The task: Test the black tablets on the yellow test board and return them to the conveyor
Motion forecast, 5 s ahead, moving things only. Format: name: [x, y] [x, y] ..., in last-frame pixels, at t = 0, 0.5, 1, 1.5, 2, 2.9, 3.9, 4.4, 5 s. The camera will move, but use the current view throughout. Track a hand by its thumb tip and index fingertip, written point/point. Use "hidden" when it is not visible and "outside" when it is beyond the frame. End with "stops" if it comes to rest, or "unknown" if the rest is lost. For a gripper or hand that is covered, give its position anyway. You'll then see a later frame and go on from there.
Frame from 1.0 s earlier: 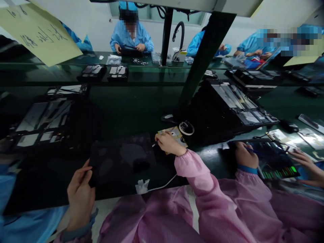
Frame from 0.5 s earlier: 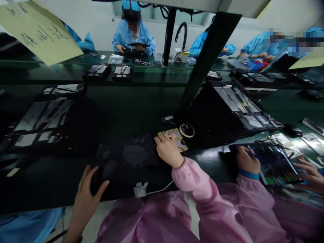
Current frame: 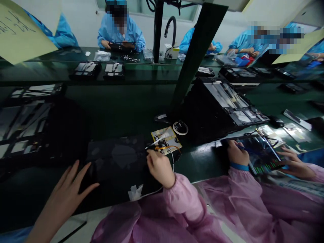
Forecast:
right hand: [149, 156]/[147, 149] [157, 146]/[155, 147] [160, 143]/[157, 144] [165, 135]/[160, 134] [162, 142]/[159, 143] [162, 143]/[158, 142] [163, 146]/[157, 145] [175, 139]/[167, 137] [179, 154]/[177, 154]

